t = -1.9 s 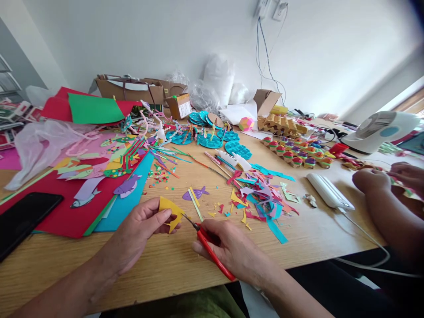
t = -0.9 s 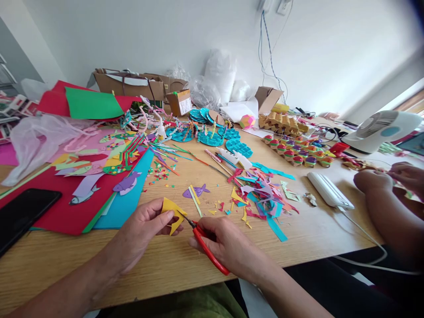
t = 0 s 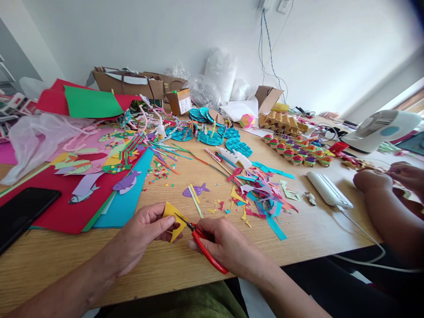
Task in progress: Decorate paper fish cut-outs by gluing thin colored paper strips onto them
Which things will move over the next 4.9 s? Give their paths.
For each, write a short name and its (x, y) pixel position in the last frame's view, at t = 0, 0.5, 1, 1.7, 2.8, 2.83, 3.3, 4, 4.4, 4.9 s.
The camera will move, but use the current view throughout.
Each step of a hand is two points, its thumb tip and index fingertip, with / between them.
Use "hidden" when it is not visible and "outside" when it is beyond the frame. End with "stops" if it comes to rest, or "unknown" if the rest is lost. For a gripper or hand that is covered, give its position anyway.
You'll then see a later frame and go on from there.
red-handled scissors: (201, 241) (198, 242) (197, 243) (195, 245) (194, 246) (194, 246) (196, 244) (190, 230) (188, 229) (191, 234)
yellow paper piece: (176, 220) (175, 223) (175, 225) (176, 234) (176, 238) (176, 238) (174, 235) (171, 229) (168, 227) (169, 226)
left hand: (180, 219)/(182, 224) (179, 221)/(183, 227) (179, 224)/(183, 230) (179, 230)/(182, 238) (180, 235)/(184, 240) (180, 235)/(184, 240) (177, 232)/(177, 240) (180, 227)/(174, 236) (181, 238)/(172, 245) (172, 226)/(169, 236)
right hand: (189, 241)/(201, 248) (184, 245)/(199, 249) (182, 246)/(197, 250) (182, 248)/(194, 253) (182, 248)/(197, 253) (182, 248)/(197, 253) (183, 246)/(201, 252) (180, 239)/(183, 234) (181, 239)/(185, 235) (180, 239)/(190, 240)

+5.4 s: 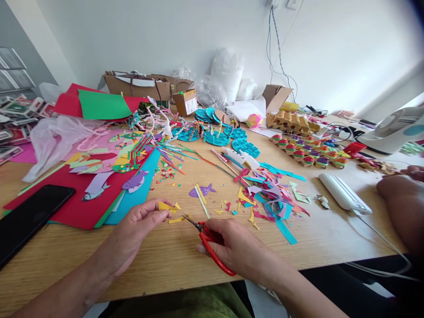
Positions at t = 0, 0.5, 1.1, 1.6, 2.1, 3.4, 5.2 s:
red-handled scissors: (208, 244) (208, 241) (208, 243) (218, 236) (258, 227) (267, 224) (277, 215)
yellow paper piece: (167, 208) (163, 204) (169, 209) (162, 205) (191, 171) (251, 193) (251, 193)
long light green paper strip: (203, 203) (203, 203) (203, 203) (203, 203) (203, 203) (203, 203) (222, 235)
left hand: (169, 211)/(173, 211) (163, 206)/(164, 210) (172, 211)/(171, 213) (163, 205)/(159, 214) (191, 174)/(184, 180) (191, 175)/(191, 180) (207, 227)/(209, 235)
right hand: (197, 244)/(211, 246) (194, 247)/(211, 252) (197, 246)/(208, 257) (207, 235)/(218, 239) (256, 225)/(257, 228) (269, 221)/(274, 230) (235, 262)/(235, 268)

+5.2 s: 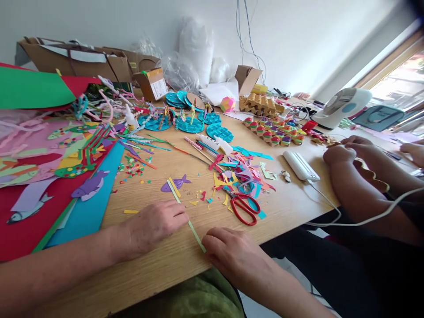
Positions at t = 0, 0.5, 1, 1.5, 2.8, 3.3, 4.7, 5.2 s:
long light green paper strip: (193, 230) (193, 229) (180, 202) (179, 198) (189, 190) (219, 162) (193, 185) (190, 186)
left hand: (181, 223)/(184, 229) (183, 222)/(191, 227) (159, 190)/(173, 190) (161, 197)/(175, 194) (162, 197)/(174, 195) (161, 198)/(173, 195) (181, 167)/(183, 169) (184, 167)/(179, 161)
right hand: (210, 251)/(210, 256) (207, 245)/(207, 253) (217, 213)/(212, 219) (215, 208)/(214, 212) (202, 184)/(206, 188) (217, 171)/(221, 176) (210, 198)/(212, 201) (202, 205)/(199, 208)

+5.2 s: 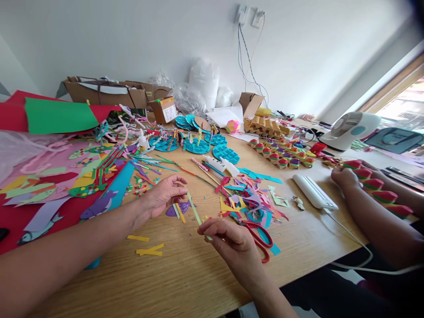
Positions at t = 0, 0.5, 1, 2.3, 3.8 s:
long light green paper strip: (196, 212) (192, 211) (187, 212) (186, 215) (188, 221)
left hand: (190, 191)/(186, 184) (187, 191)/(183, 192) (181, 194)/(180, 197) (178, 197)/(177, 200) (175, 197)/(177, 200)
right hand: (207, 236)/(205, 240) (204, 233)/(198, 238) (201, 234)/(193, 239) (201, 238)/(194, 245) (200, 260)/(198, 267)

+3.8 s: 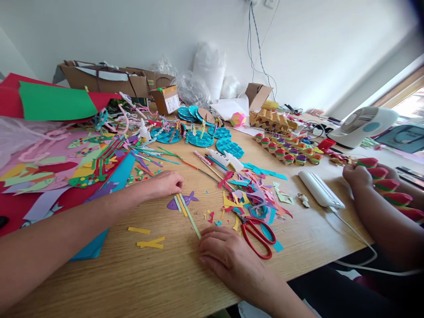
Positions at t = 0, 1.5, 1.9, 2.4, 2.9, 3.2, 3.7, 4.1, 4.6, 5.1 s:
long light green paper strip: (190, 216) (195, 223) (195, 223) (196, 225) stops
short yellow paper strip: (138, 231) (138, 231) (138, 231) (138, 231) (138, 231) (138, 231) (139, 228) (146, 219) (171, 211) (191, 200)
left hand: (177, 190)/(178, 193) (183, 238)/(195, 231) (183, 238)/(195, 232) (136, 221)/(141, 225) (134, 226)/(134, 235) (133, 226)/(134, 234) (133, 222)/(136, 231) (144, 218)/(157, 208) (168, 204)/(163, 209) (194, 197)/(185, 201)
right hand: (202, 255)/(200, 262) (185, 198)/(183, 203) (184, 189)/(181, 192) (187, 208)/(184, 214) (183, 224)/(183, 232) (170, 226)/(166, 230) (148, 230)/(148, 230) (159, 223)/(157, 227) (186, 213)/(180, 212) (193, 206)/(189, 207)

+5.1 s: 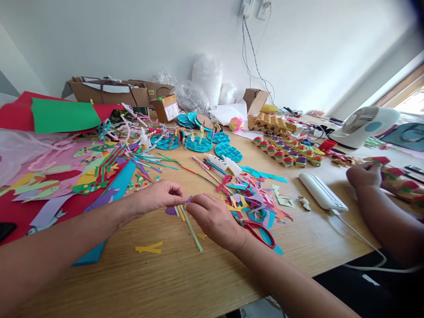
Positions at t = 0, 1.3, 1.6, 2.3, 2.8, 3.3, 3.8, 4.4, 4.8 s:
left hand: (190, 202)/(181, 205) (183, 196)/(181, 200) (183, 197)/(181, 200) (183, 197)/(181, 200) (182, 197)/(181, 200) (182, 196)/(181, 200) (182, 197)/(181, 200) (179, 197)/(182, 200) (176, 199)/(182, 205)
right hand: (189, 211)/(186, 211) (188, 214)/(189, 216) (188, 215)/(189, 217) (189, 216)/(189, 217) (189, 216)/(188, 216) (190, 216)/(188, 216) (190, 216)/(188, 217) (191, 219)/(190, 221) (196, 207)/(189, 210)

